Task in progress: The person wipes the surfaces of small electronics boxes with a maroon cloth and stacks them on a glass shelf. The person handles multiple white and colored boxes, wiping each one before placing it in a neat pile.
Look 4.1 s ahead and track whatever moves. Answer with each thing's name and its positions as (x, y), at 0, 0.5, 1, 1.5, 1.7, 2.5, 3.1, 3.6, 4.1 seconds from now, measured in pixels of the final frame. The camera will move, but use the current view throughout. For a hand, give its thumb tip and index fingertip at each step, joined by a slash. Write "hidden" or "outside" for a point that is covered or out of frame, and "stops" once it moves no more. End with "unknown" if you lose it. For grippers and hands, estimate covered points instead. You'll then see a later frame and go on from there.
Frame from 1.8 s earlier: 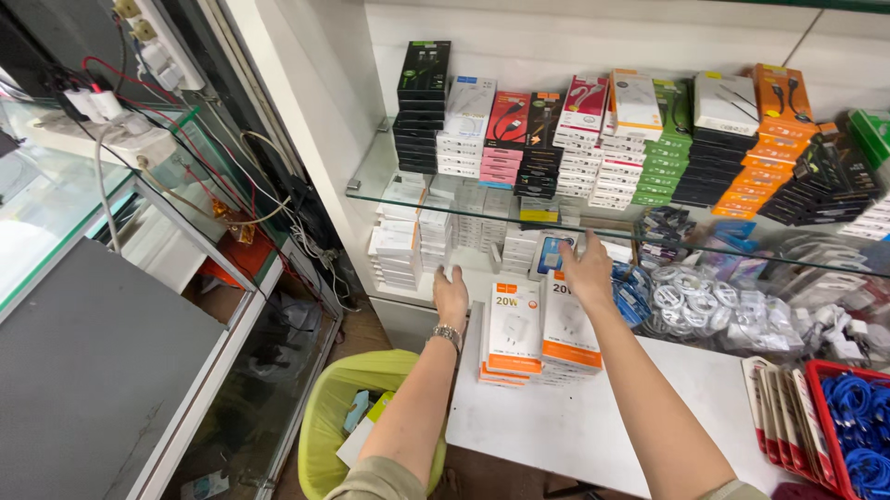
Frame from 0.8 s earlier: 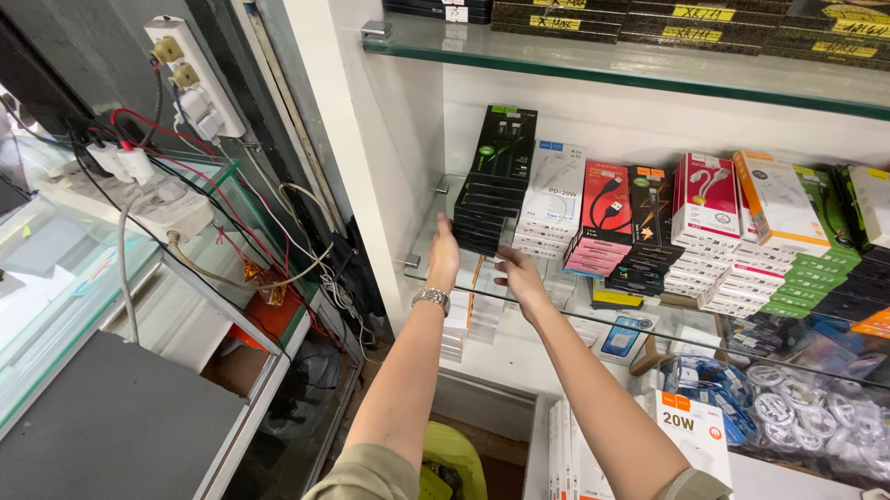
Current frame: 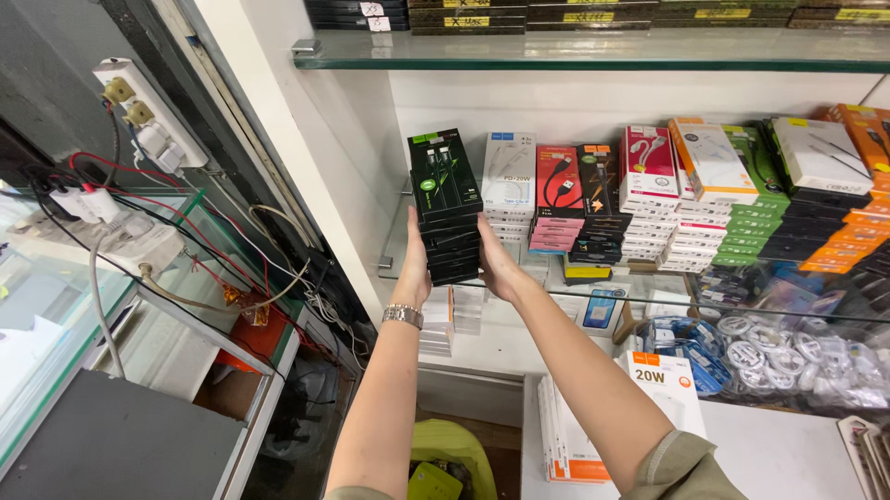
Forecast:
stack of black and green cable boxes: (446, 203) (531, 278) (806, 408) (789, 473) (741, 455) (739, 434) stops
left hand: (409, 209)/(441, 215) (494, 303)/(501, 286) (757, 435)/(709, 389) (722, 476)/(708, 461) (677, 462)/(666, 454) (609, 478)/(570, 468) (632, 371)/(624, 353) (477, 243)/(470, 241) (485, 189)/(483, 204)
right hand: (482, 213)/(459, 229) (581, 297)/(544, 290) (861, 440)/(767, 410) outside/(760, 476) (761, 490)/(718, 467) (771, 448)/(750, 439) (689, 352)/(679, 343) (537, 256)/(528, 250) (522, 237)/(517, 236)

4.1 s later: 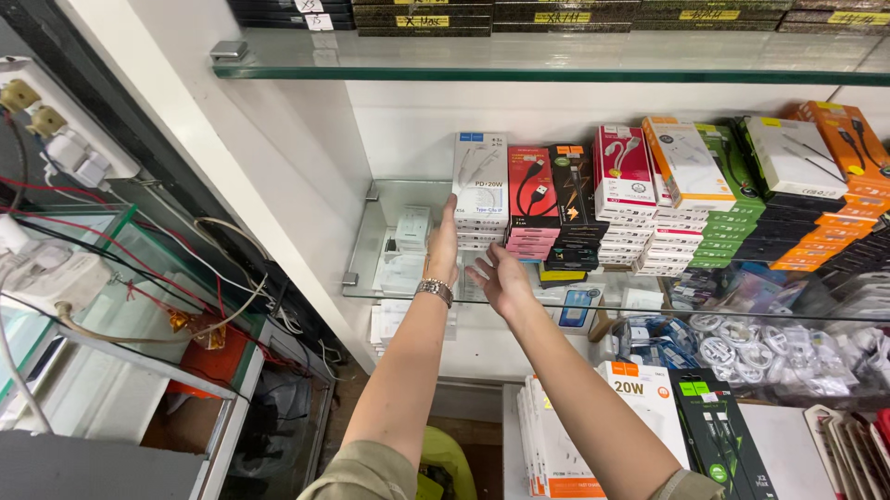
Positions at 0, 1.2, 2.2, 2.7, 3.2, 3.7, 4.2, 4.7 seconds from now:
stack of white and blue cable boxes: (481, 187) (528, 313) (831, 461) (717, 450) (691, 438) (720, 440) (730, 453) (730, 453)
left hand: (452, 198)/(451, 211) (520, 348)/(493, 330) (779, 463)/(755, 431) (741, 492)/(737, 459) (742, 471)/(728, 443) outside (769, 478)/(764, 473) (594, 359)/(566, 343)
right hand: (494, 246)/(488, 243) (564, 328)/(540, 308) (873, 497)/(820, 467) (742, 477)/(712, 455) (715, 432)/(724, 409) (704, 449)/(692, 446) (703, 418)/(724, 398) (624, 329)/(609, 308)

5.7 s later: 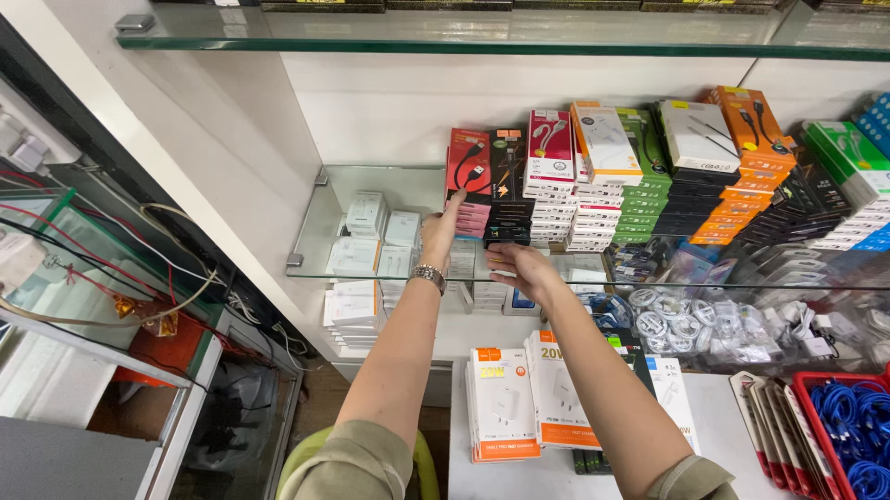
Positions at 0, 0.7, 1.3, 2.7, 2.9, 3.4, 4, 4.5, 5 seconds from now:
stack of red and pink cable boxes: (470, 181) (477, 251) (701, 413) (721, 445) (727, 439) stops
stack of black and orange cable boxes: (509, 186) (509, 186) (509, 186) (509, 186) (509, 186) (509, 186) (510, 191) (503, 212) (520, 262)
left hand: (464, 194)/(449, 214) (472, 283)/(459, 277) (653, 390)/(648, 364) (696, 429)/(672, 401) (667, 390)/(650, 367) (507, 281)/(479, 269) (482, 216)/(487, 220) (468, 209)/(475, 231) (502, 270)/(507, 276)
right hand: (505, 247)/(491, 247) (493, 256)/(482, 256) (710, 414)/(665, 377) (695, 395)/(708, 369) (683, 368)/(686, 341) (585, 281)/(573, 274) (519, 244)/(516, 243) (536, 220)/(523, 234) (546, 265)/(527, 269)

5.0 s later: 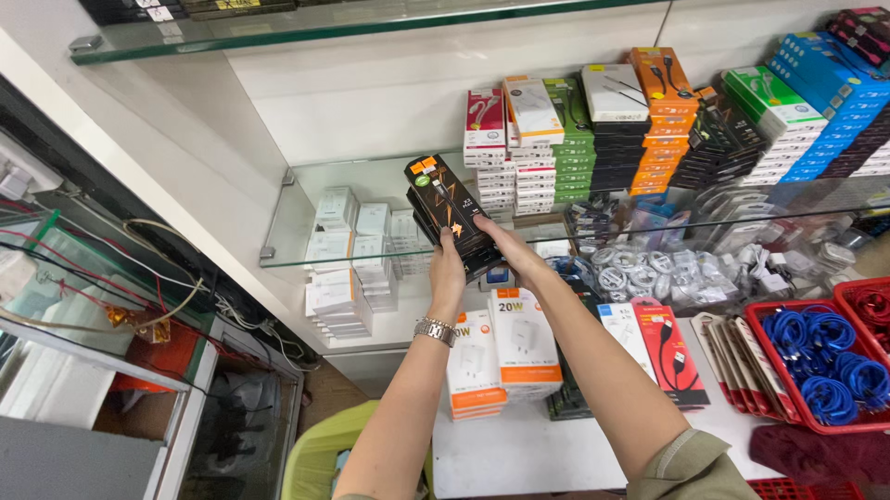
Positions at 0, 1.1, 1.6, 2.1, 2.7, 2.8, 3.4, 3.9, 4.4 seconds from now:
stack of black and orange cable boxes: (452, 215) (727, 353) (692, 352) (685, 331) stops
maroon cloth: (820, 453) (820, 453) (820, 453) (786, 458) (766, 465) (777, 475) (770, 441) (645, 376) (480, 298)
left hand: (444, 228)/(456, 238) (711, 383)/(693, 379) (687, 391)/(670, 379) (776, 444)/(766, 441) (775, 462)/(763, 438) (792, 469)/(783, 430) (795, 431)/(780, 430) (642, 377)/(647, 359) (369, 323)/(398, 295)
right hand: (480, 218)/(472, 229) (764, 377)/(734, 371) (700, 377)/(689, 370) (813, 460)/(836, 458) (799, 464)/(800, 449) (826, 466)/(822, 446) (889, 444)/(880, 424) (724, 442)/(696, 365) (480, 291)/(471, 271)

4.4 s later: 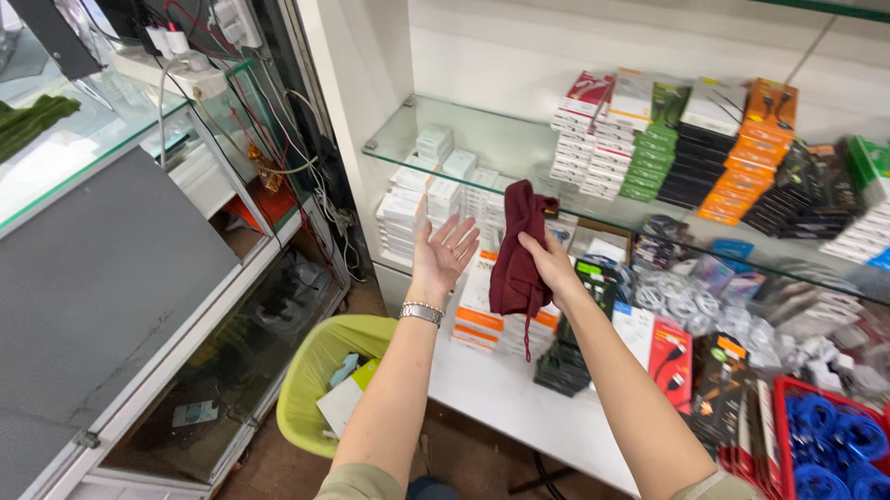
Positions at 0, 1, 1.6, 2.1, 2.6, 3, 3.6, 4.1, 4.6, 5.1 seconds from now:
maroon cloth: (520, 257) (430, 156) (464, 128) (414, 144) (501, 173) (501, 170) (520, 157) (451, 146) (495, 179) (559, 262)
left hand: (427, 224)/(457, 216) (402, 176)/(389, 178) (410, 187)/(403, 187) (409, 187)/(404, 185) (455, 169)/(453, 161) (456, 171)/(451, 170) (439, 147)/(423, 131) (421, 146)/(404, 132) (428, 164)/(408, 153) (520, 272)/(511, 280)
right hand: (522, 236)/(522, 223) (434, 169)/(427, 149) (454, 136)/(464, 118) (411, 162)/(399, 144) (503, 186)/(509, 162) (495, 191)/(501, 165) (506, 167)/(520, 145) (442, 161)/(447, 139) (494, 174)/(490, 159) (565, 255)/(571, 231)

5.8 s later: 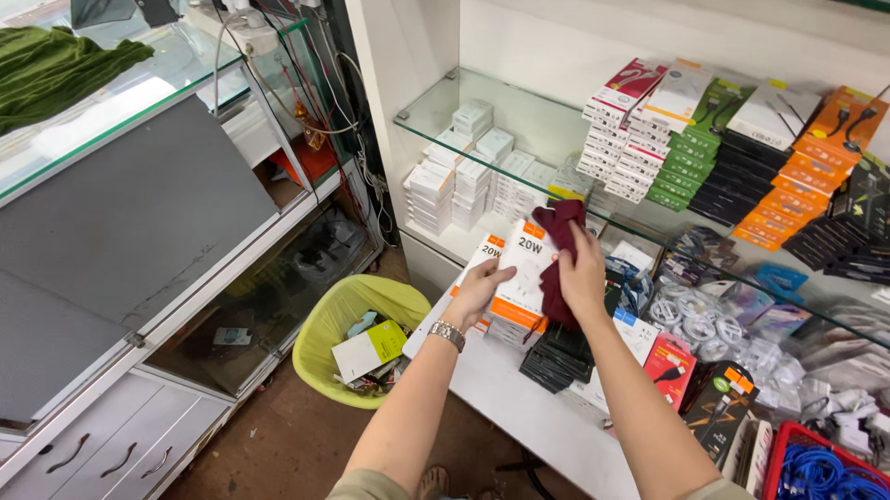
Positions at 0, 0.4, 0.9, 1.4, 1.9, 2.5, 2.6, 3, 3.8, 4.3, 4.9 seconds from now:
maroon cloth: (560, 260) (580, 257) (571, 291) (611, 282) (561, 246) (616, 283) (617, 282) (622, 269) (591, 240) (631, 281) (636, 317)
stack of white and orange 20W charger boxes: (526, 275) (535, 273) (536, 242) (571, 266) (535, 276) (583, 275) (583, 274) (588, 265) (572, 241) (585, 243) (614, 275)
left hand: (514, 272)/(517, 268) (522, 274)/(524, 260) (521, 240)/(526, 234) (556, 218)/(567, 233) (566, 222)/(576, 221) (603, 238)/(611, 252) (602, 234)/(610, 248) (607, 224)/(612, 237) (589, 207)/(593, 215) (576, 200)/(588, 213) (614, 228)/(616, 243)
right hand: (561, 250)/(571, 219) (586, 236)/(601, 214) (560, 274)/(573, 255) (601, 255)/(614, 243) (554, 253)/(588, 225) (602, 267)/(658, 259) (603, 265)/(658, 255) (610, 251)/(663, 239) (589, 243)/(616, 221) (632, 258)/(654, 254) (650, 286)/(667, 294)

